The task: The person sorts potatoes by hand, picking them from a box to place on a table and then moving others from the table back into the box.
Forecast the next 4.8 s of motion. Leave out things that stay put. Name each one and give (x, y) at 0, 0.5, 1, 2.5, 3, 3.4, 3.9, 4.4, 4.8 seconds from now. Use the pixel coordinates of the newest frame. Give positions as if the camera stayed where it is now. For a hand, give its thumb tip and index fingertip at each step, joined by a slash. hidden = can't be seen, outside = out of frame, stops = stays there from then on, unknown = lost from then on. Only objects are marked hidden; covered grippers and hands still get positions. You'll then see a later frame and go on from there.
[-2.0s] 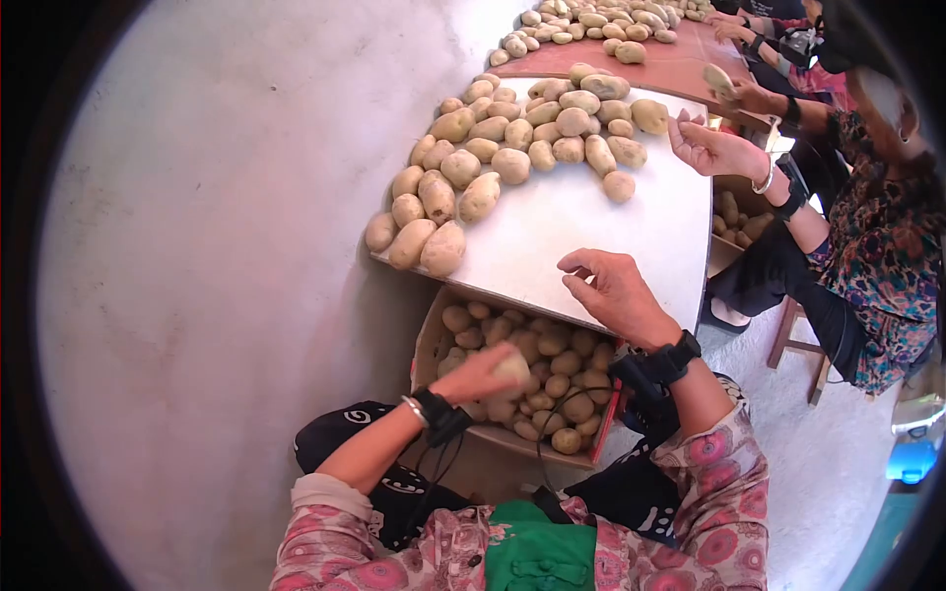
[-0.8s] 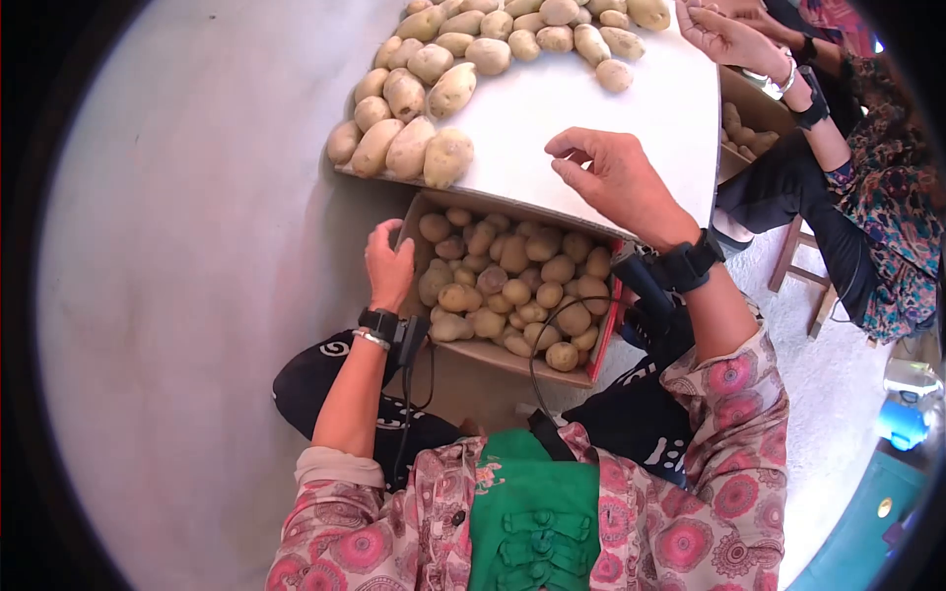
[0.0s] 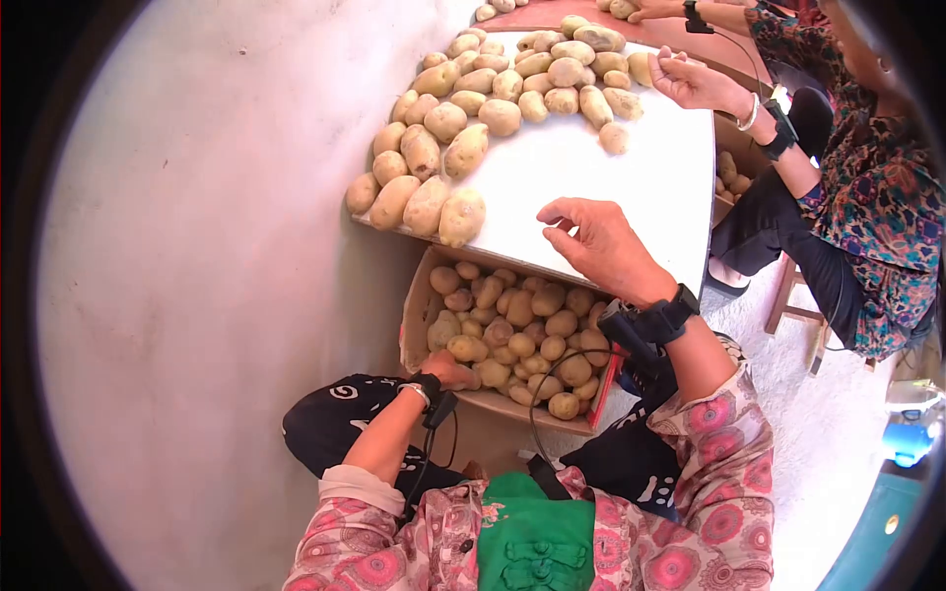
long tan potato: (463, 378) (489, 172) (494, 169) stops
large greenish oval potato: hidden hidden hidden hidden (515, 315) (472, 232) (547, 141) (528, 142) (533, 141)
left hand: (474, 384)/(452, 367) (490, 197)/(479, 165) (482, 166)/(479, 147) (566, 307)/(561, 284) (521, 286)/(536, 283) (455, 226)/(441, 190) (385, 209)/(385, 199) (364, 208)/(364, 197) (351, 213)/(349, 200)
right hand: (551, 230)/(546, 217) (572, 220)/(570, 210) (565, 213)/(560, 203) (558, 214)/(555, 204) (554, 225)/(556, 214) (468, 255)/(478, 201) (523, 159)/(538, 119) (527, 145)/(512, 119) (502, 184)/(506, 206)

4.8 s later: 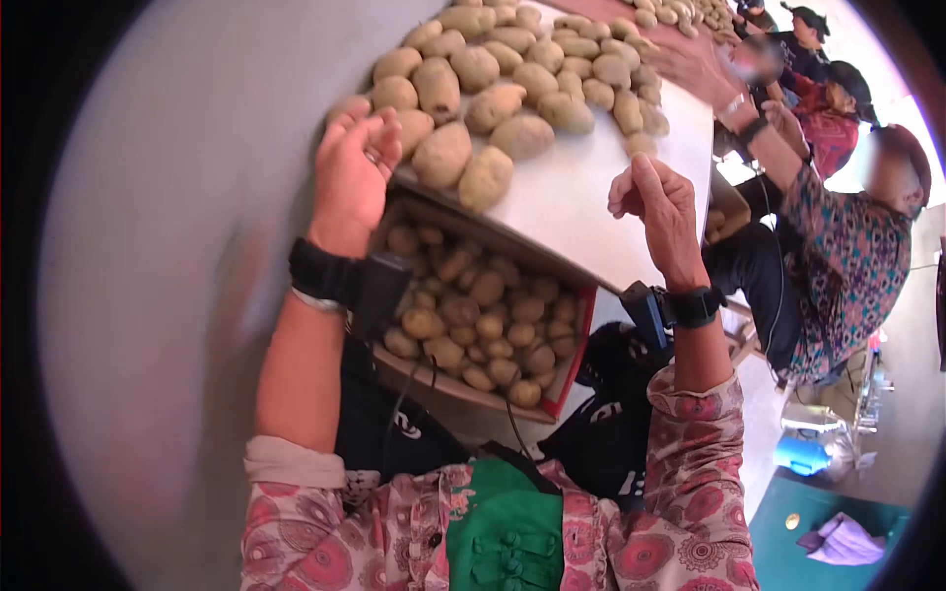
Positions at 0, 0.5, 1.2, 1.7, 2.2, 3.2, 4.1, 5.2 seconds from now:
small yellow potato: hidden hidden (520, 332) (579, 181) (524, 161) (526, 151) stops
left hand: (373, 123)/(367, 106) (359, 132)/(361, 117) (364, 132)/(367, 120) (436, 137)/(438, 128) (506, 182)/(511, 170) (534, 184)/(538, 169) (532, 178)/(538, 162) (549, 201)/(553, 188)
right hand: (630, 163)/(617, 185) (537, 336)/(537, 319) (519, 346)/(520, 316) (582, 185)/(588, 171) (528, 190)/(538, 178) (503, 282)/(507, 283) (505, 314)/(507, 313) (516, 306)/(518, 295)

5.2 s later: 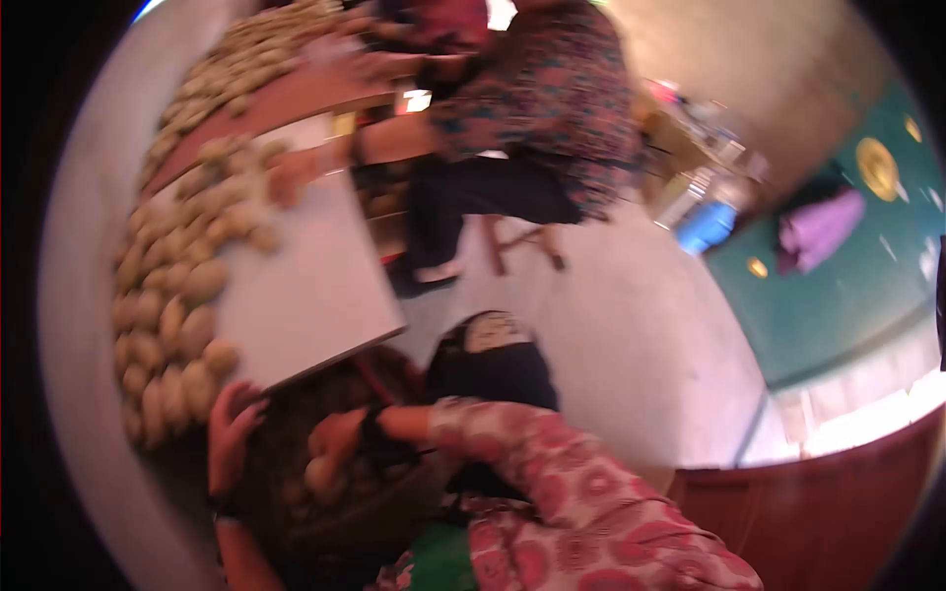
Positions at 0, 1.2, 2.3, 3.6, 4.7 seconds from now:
round tan potato: (321, 473) (257, 420) (232, 320) (222, 310) (222, 310)
medium yellow-brown potato: hidden (269, 458) (256, 453) (246, 371) (242, 363)
left hand: (252, 411)/(249, 383) (274, 457)/(275, 451) (261, 452)/(258, 442) (235, 377)/(229, 368) (243, 387)/(235, 393)
right hand: (328, 487)/(328, 463) (254, 428)/(251, 410) (229, 333)/(238, 302) (247, 383)/(236, 359) (246, 355)/(240, 330)

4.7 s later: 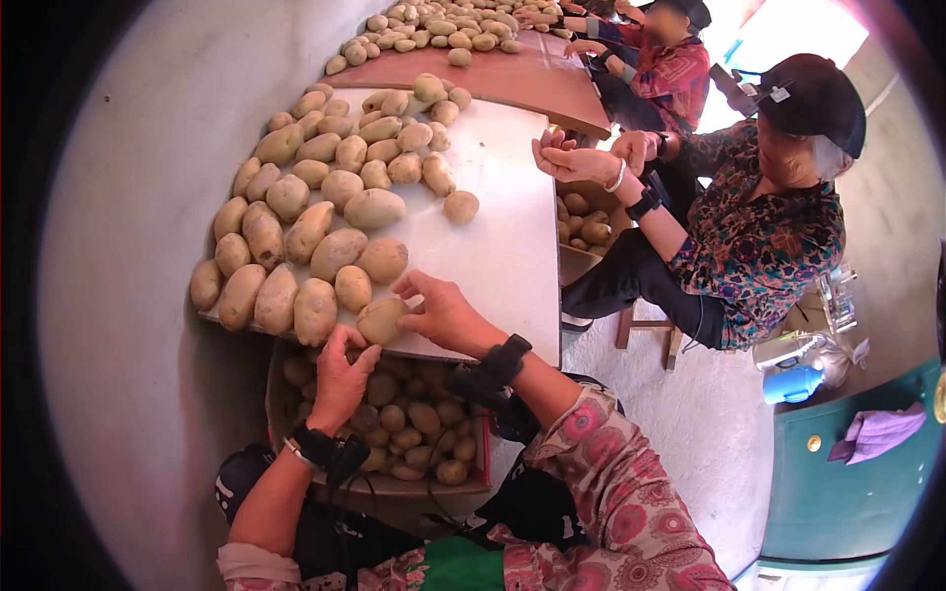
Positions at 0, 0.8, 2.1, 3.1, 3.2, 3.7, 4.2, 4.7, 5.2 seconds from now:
medium yellow-brown potato: (383, 321) (394, 300) (387, 304) stops
smooth yellow oval potato: hidden hidden hidden hidden hidden (423, 356) (419, 275) (423, 280) (418, 286)
left hand: (374, 345)/(360, 345) (384, 345)/(383, 343) (351, 317)/(358, 279) (326, 313)/(325, 285) (320, 314)/(320, 287) (309, 323)/(307, 299) (315, 320)/(316, 300) (324, 333)/(328, 299) (331, 326)/(334, 285)
right hand: (399, 321)/(402, 292) (403, 313)/(407, 290) (403, 426)/(392, 406) (428, 356)/(425, 348) (416, 373)/(417, 362) (418, 357)/(403, 340) (419, 287)/(420, 249) (427, 297)/(430, 265) (425, 289)/(434, 254)

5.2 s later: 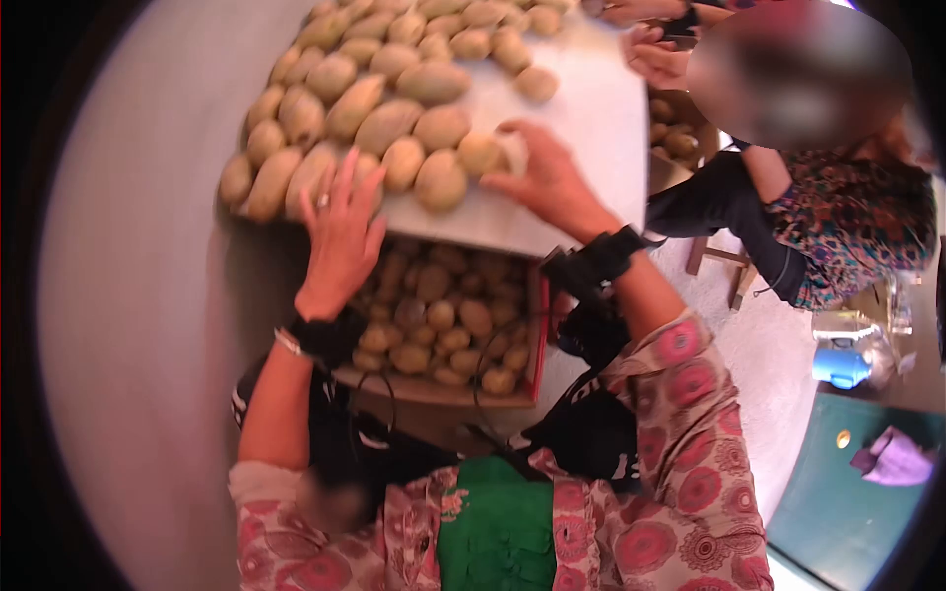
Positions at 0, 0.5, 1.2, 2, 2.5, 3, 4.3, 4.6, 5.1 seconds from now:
pinkish oval potato: hidden hidden hidden (369, 326) (534, 111) (509, 114) (496, 119) stops
small round potato: hidden hidden hidden hidden (561, 148) (551, 146) hidden hidden (551, 98)
small round potato: (537, 84) (537, 84) (537, 84) (537, 84) (537, 84) (537, 84) (538, 93) (529, 89) (494, 75)
left hand: (375, 217)/(379, 170) (332, 211)/(325, 184) (269, 229)/(261, 212) (280, 225)/(272, 202) (323, 229)/(316, 202) (326, 246)/(318, 220) (342, 260)/(336, 232) (337, 264)/(331, 234) (330, 255)/(325, 228)
right hand: (491, 175)/(505, 135) (446, 311)/(441, 296) (425, 327)/(406, 312) (378, 341)/(366, 307) (538, 98)/(544, 97) (522, 112)/(540, 109) (604, 62)/(547, 66) (589, 58)/(542, 56) (424, 255)/(412, 262)

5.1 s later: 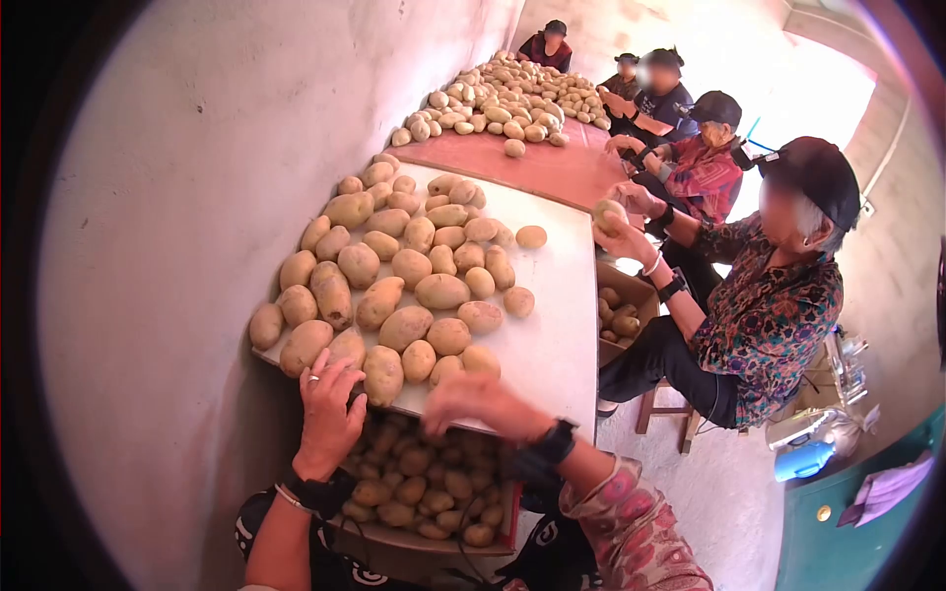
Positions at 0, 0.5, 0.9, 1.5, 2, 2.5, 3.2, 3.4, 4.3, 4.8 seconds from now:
medium tan potato: hidden hidden hidden hidden (443, 457) (547, 343) (517, 354) stops
medium pale yellow potato: hidden hidden hidden hidden (478, 445) (563, 326) (558, 324) (566, 333) (515, 355) (513, 352)
left hand: (360, 400)/(360, 379) (366, 391)/(365, 371) (360, 389)/(360, 370) (343, 394)/(343, 374) (371, 401)/(373, 384) (396, 403)/(402, 390) (399, 406)/(405, 394) (403, 406)/(409, 394) (410, 406)/(416, 394) (413, 404)/(418, 392)
right hand: (450, 403)/(435, 410) (474, 489)/(466, 477) (458, 492)/(458, 473) (436, 497)/(433, 481) (478, 456)/(442, 446) (550, 333)/(541, 326) (544, 321)/(541, 316) (556, 334)/(558, 325) (512, 360)/(539, 315) (509, 365)/(535, 311)

